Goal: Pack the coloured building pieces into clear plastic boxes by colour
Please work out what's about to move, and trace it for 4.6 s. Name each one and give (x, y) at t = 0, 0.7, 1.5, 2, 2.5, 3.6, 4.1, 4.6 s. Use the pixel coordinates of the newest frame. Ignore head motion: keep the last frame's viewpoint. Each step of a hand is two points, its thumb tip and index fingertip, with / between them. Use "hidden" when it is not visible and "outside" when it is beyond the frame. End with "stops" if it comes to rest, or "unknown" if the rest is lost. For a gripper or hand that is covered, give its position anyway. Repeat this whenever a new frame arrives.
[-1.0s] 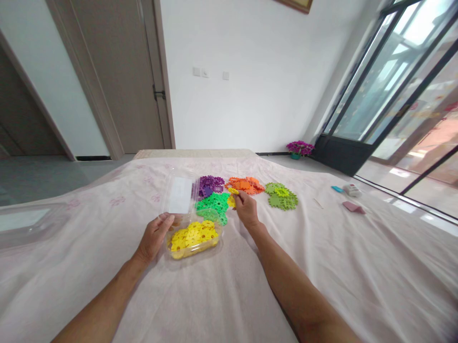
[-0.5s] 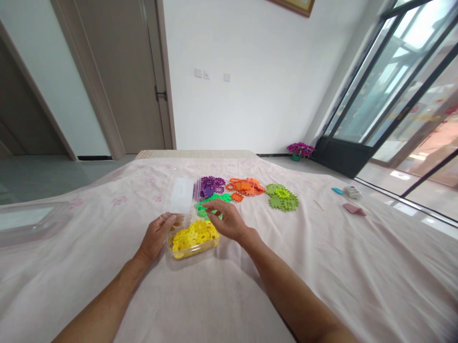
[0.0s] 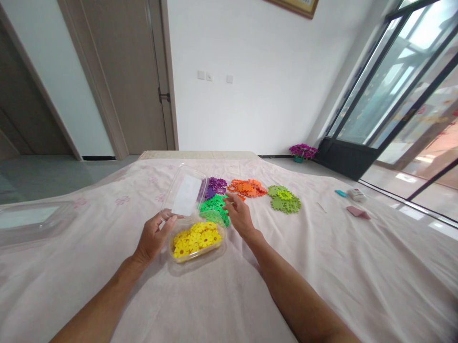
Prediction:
clear plastic box of yellow pieces: (196, 240) (196, 238) (196, 239) (197, 240) (199, 239) (200, 239) (163, 203) (168, 182)
left hand: (176, 217)/(180, 218) (176, 228)/(186, 218) (171, 228)/(171, 218) (173, 230)/(168, 222) (179, 232)/(178, 227) (182, 240)/(182, 229) (146, 209)/(144, 206) (154, 194)/(145, 186)
right hand: (227, 202)/(224, 194) (218, 205)/(213, 202) (213, 204)/(216, 216) (213, 209)/(215, 219) (214, 210)/(214, 217) (216, 210)/(215, 215) (216, 214)/(214, 213) (214, 215)/(212, 216)

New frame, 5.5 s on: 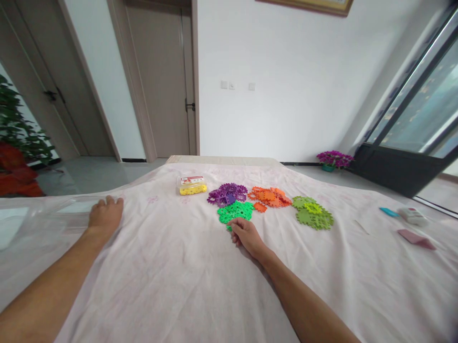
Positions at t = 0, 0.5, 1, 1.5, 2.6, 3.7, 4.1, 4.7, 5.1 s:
clear plastic hinged box: hidden (86, 237) (60, 265) (101, 267) (196, 248) (197, 254) (201, 255) stops
green gear piece: hidden hidden hidden hidden hidden hidden (245, 221) (201, 250) (201, 250)
left hand: (121, 206)/(124, 206) (122, 219)/(124, 210) (98, 252)/(99, 252) (145, 248)/(153, 249) (196, 220)/(194, 218) (181, 215)/(185, 213) (189, 220)/(193, 219) stops
right hand: (232, 225)/(229, 226) (232, 227)/(229, 227) (231, 227)/(228, 227) (232, 227)/(228, 228) (217, 240)/(217, 223) (237, 225)/(241, 216) (239, 221)/(239, 216) (231, 219)/(223, 214) (243, 216)/(249, 203)

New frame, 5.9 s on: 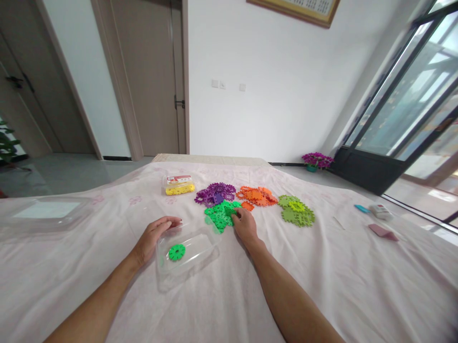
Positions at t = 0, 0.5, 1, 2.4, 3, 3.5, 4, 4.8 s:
few green gear pieces: (230, 211) (223, 208) (191, 247) (191, 247) (191, 247) (191, 247) (191, 247) hidden
few green gear pieces: hidden hidden (223, 221) (203, 241) (203, 241) (203, 241) (203, 241) hidden
few green gear pieces: hidden hidden hidden hidden (228, 218) (230, 219) (220, 218) (203, 240)
right hand: (234, 215)/(231, 212) (221, 213)/(219, 212) (220, 226)/(223, 215) (215, 216)/(214, 215) (227, 223)/(227, 215) (230, 222)/(228, 218) (215, 220)/(215, 219) (209, 235)/(204, 221)

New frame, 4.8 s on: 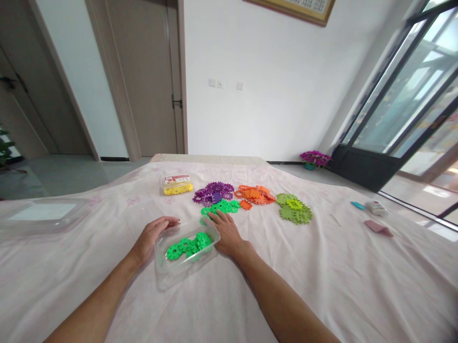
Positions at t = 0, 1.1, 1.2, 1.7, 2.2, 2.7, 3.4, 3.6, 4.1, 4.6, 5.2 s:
green gear piece: hidden (218, 222) (219, 222) (220, 222) (224, 220) (219, 215) (209, 232) stops
right hand: (208, 234)/(203, 220) (217, 225)/(217, 220) (218, 226)/(218, 220) (221, 227)/(218, 218) (224, 222)/(221, 220) (219, 216)/(219, 216) (221, 218)/(216, 216) (224, 223)/(221, 220) (223, 224)/(221, 224) stops

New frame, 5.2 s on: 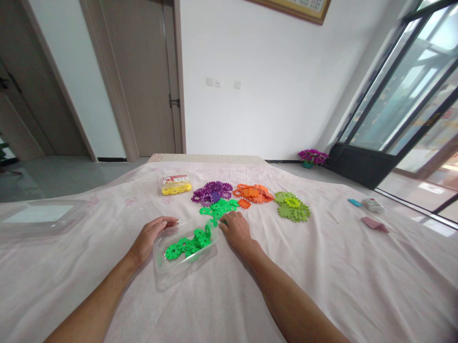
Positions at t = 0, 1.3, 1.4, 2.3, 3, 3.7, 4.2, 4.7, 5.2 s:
bunch of green building pieces: hidden (222, 207) (222, 207) (222, 207) (215, 208) (215, 210) (215, 216) (219, 214) (219, 216)
right hand: (221, 224)/(221, 223) (202, 225)/(198, 228) (203, 224)/(199, 228) (230, 211)/(233, 201) (218, 205)/(221, 201) (216, 210)/(217, 205) (218, 213)/(219, 212) (207, 226)/(203, 215) (211, 218)/(208, 217)

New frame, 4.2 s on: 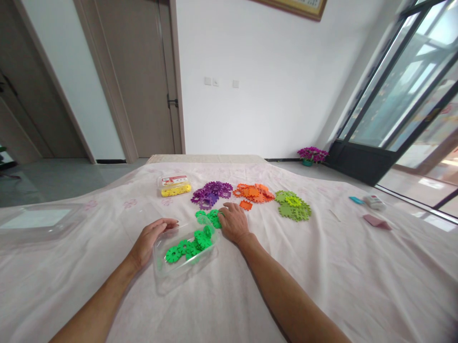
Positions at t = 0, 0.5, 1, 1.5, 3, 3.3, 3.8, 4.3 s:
right hand: (219, 213)/(220, 213) (208, 227)/(204, 216) (212, 220)/(208, 218) (226, 212)/(226, 217) (225, 215)/(225, 218) (225, 213)/(227, 218) (222, 217)/(224, 216) (224, 213)/(225, 215)

